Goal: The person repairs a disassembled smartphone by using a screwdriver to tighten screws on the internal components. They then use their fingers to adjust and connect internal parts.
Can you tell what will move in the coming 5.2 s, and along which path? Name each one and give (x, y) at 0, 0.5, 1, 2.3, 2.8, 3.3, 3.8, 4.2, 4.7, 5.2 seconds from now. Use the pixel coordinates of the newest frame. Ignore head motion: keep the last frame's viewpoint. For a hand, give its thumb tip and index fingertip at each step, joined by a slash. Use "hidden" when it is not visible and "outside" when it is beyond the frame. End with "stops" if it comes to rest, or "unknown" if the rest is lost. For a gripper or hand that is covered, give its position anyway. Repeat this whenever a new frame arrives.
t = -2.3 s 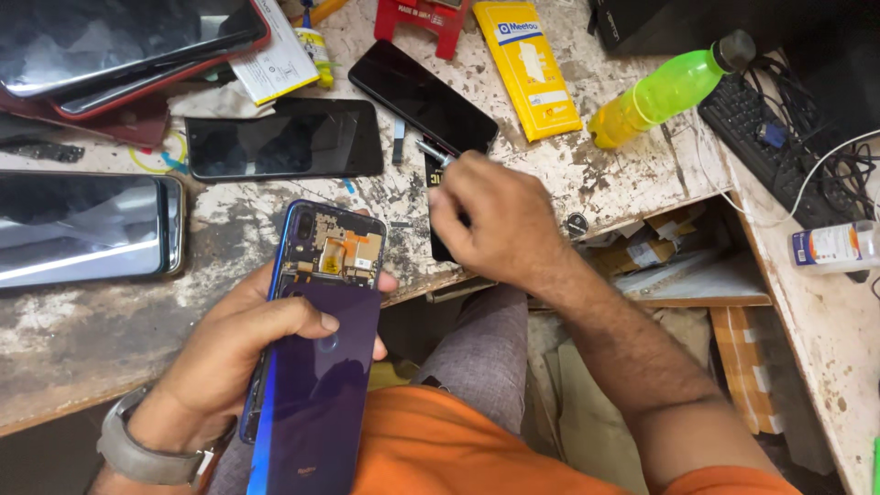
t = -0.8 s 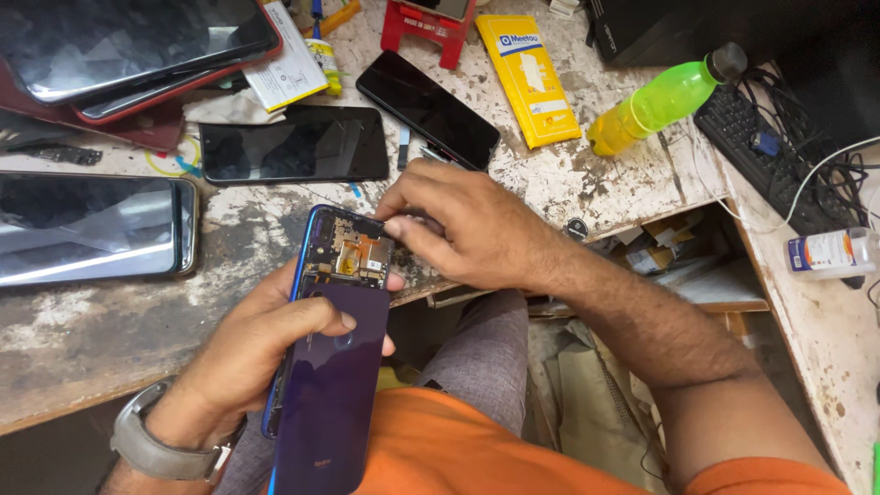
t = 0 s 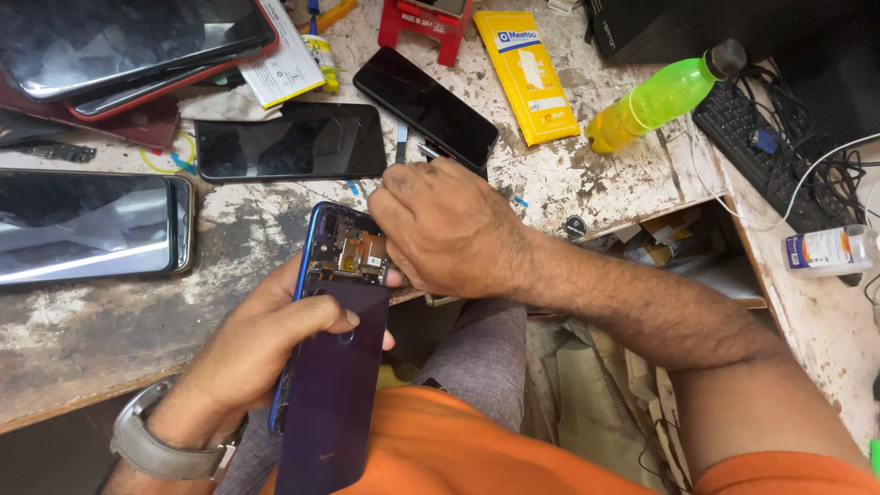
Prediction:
left hand: (342, 317)/(382, 276) (339, 317)/(376, 266) (345, 316)/(383, 273) (347, 320)/(374, 284) (330, 320)/(365, 267) (322, 333)/(373, 266) (336, 328)/(374, 263) (344, 320)/(368, 288) (332, 320)/(368, 270) (323, 339)/(369, 269)
right hand: (386, 252)/(390, 215) (390, 230)/(385, 210) (382, 238)/(389, 210) (384, 224)/(383, 210) (402, 202)/(401, 201) (408, 202)/(433, 197) (373, 225)/(367, 204) (374, 247)/(370, 217) (397, 210)/(400, 205) (515, 103)/(511, 142)

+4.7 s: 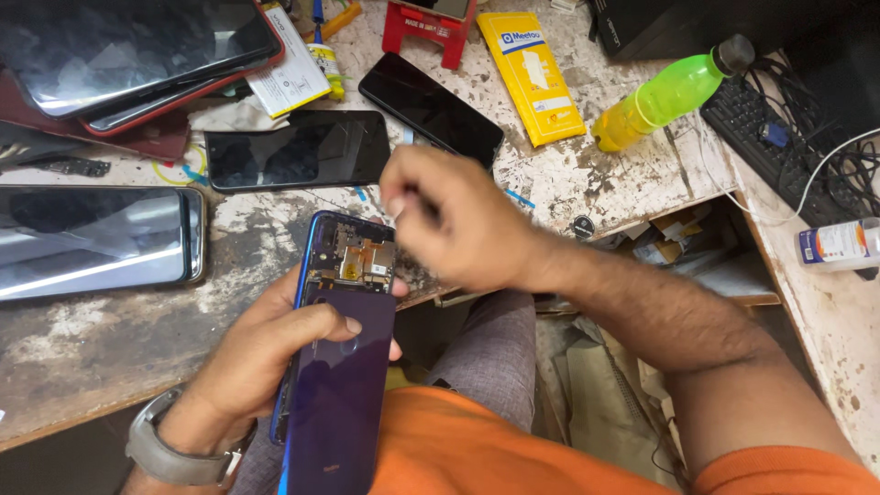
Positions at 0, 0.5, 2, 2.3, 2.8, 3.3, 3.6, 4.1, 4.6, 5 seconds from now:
blue smartphone with loose purple back cover: (338, 351) (332, 353) (334, 354) (338, 354) (328, 356) (326, 352) (326, 360) (321, 364) stops
left hand: (341, 322)/(377, 273) (333, 341)/(377, 272) (336, 340)/(375, 275) (339, 334)/(374, 271) (334, 337)/(373, 273) (331, 338)/(372, 279) (335, 344)/(384, 285) (334, 355)/(387, 298) (334, 352)/(387, 293) (335, 354)/(388, 304)
right hand: (405, 214)/(408, 209) (520, 108)/(517, 147) (408, 242)/(403, 229) (398, 241)/(393, 229) (393, 229)/(392, 225) (402, 241)/(397, 226) (397, 242)/(396, 236) (408, 252)/(402, 245) (412, 260)/(404, 253) (410, 261)/(404, 255)

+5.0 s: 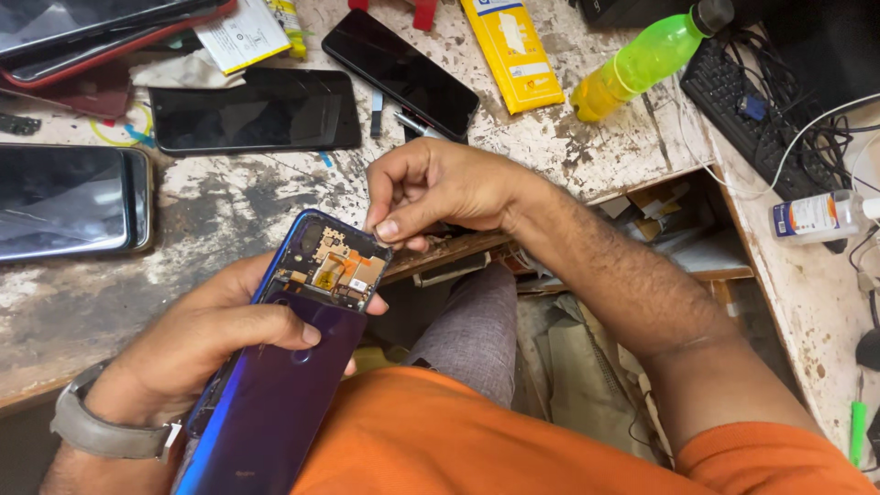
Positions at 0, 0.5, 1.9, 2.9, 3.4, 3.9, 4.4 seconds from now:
blue smartphone with loose purple back cover: (285, 349) (289, 343) (306, 334) (327, 332) (334, 326) (320, 330) (300, 335)
left hand: (304, 336)/(363, 279) (300, 329)/(353, 264) (309, 313)/(342, 245) (334, 307)/(349, 249) (341, 302)/(347, 246) (321, 310)/(348, 240) (299, 319)/(339, 246)
right hand: (386, 232)/(379, 226) (387, 230)/(377, 216) (370, 211)/(365, 209) (372, 212)/(370, 204) (369, 210)/(371, 189) (391, 193)/(393, 193) (425, 166)/(435, 172)

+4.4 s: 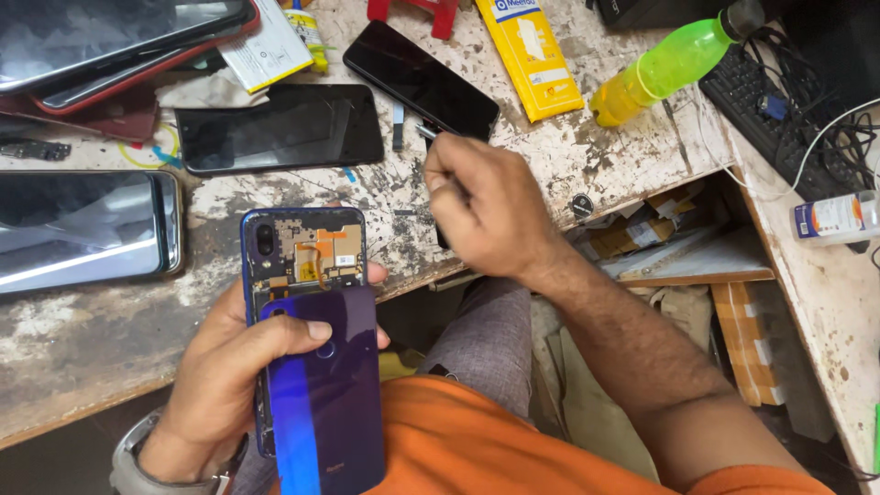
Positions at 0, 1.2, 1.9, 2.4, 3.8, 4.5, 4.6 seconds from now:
blue smartphone with loose purple back cover: (315, 348) (340, 339) (316, 348) (319, 344) (340, 344) (335, 353) (335, 352)
left hand: (314, 332)/(350, 260) (346, 321)/(355, 261) (312, 335)/(341, 259) (311, 331)/(348, 250) (342, 323)/(361, 269) (337, 330)/(370, 263) (335, 330)/(369, 261)
right hand: (432, 180)/(442, 185) (372, 215)/(372, 205) (443, 153)/(445, 165) (393, 207)/(412, 158) (338, 224)/(321, 202) (333, 221)/(337, 210) (334, 216)/(335, 207)

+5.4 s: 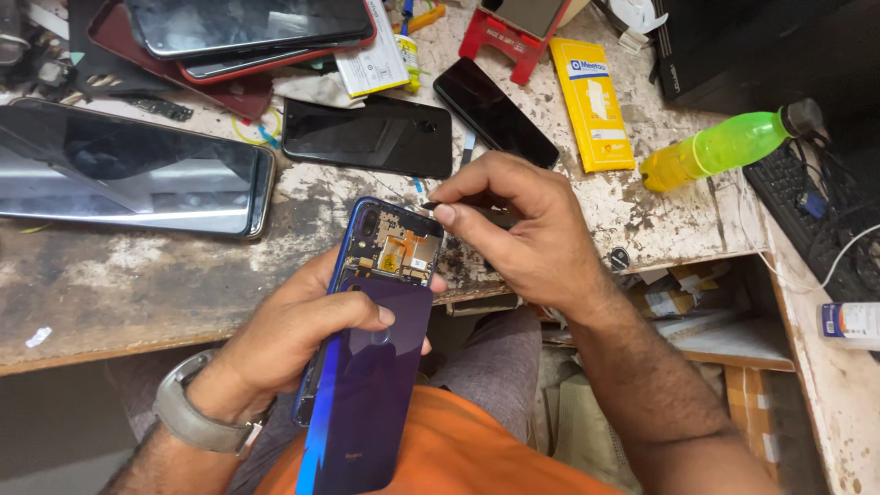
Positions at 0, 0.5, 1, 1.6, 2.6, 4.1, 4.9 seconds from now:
left hand: (376, 317)/(418, 252) (383, 311)/(418, 264) (382, 300)/(411, 254) (383, 304)/(414, 251) (381, 326)/(427, 261) (388, 325)/(436, 281) (398, 311)/(423, 279)
right hand: (444, 212)/(442, 200) (416, 239)/(413, 216) (379, 249)/(384, 216) (384, 254)/(371, 210) (475, 182)/(470, 177) (430, 214)/(424, 211) (430, 235)/(429, 206)

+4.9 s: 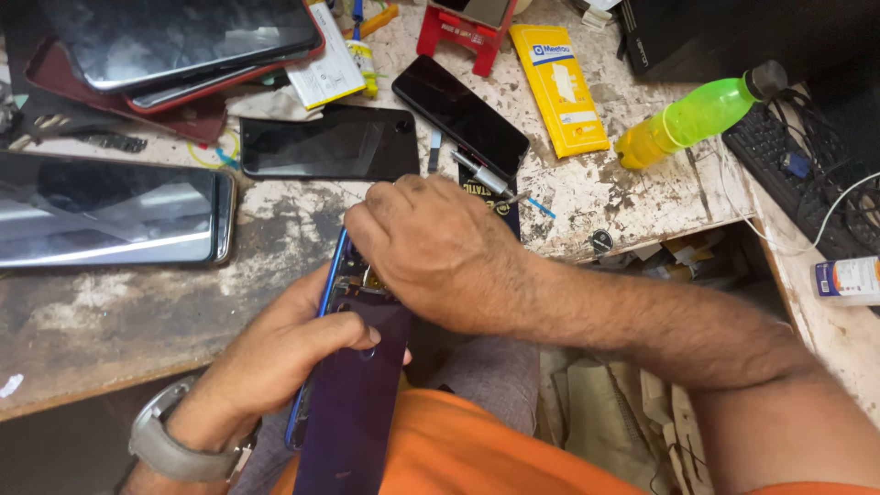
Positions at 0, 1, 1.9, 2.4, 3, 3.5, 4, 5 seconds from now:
left hand: (363, 332)/(390, 295) (365, 330)/(389, 298) (363, 330)/(393, 299) (345, 332)/(390, 273) (353, 325)/(390, 275) (368, 329)/(391, 301) (347, 344)/(399, 285) (346, 343)/(399, 285)
right hand: (382, 252)/(375, 224) (382, 240)/(378, 218) (394, 216)/(398, 209) (432, 201)/(446, 202) (369, 229)/(367, 211) (375, 250)/(367, 219) (383, 163)/(410, 172) (425, 169)/(401, 138)

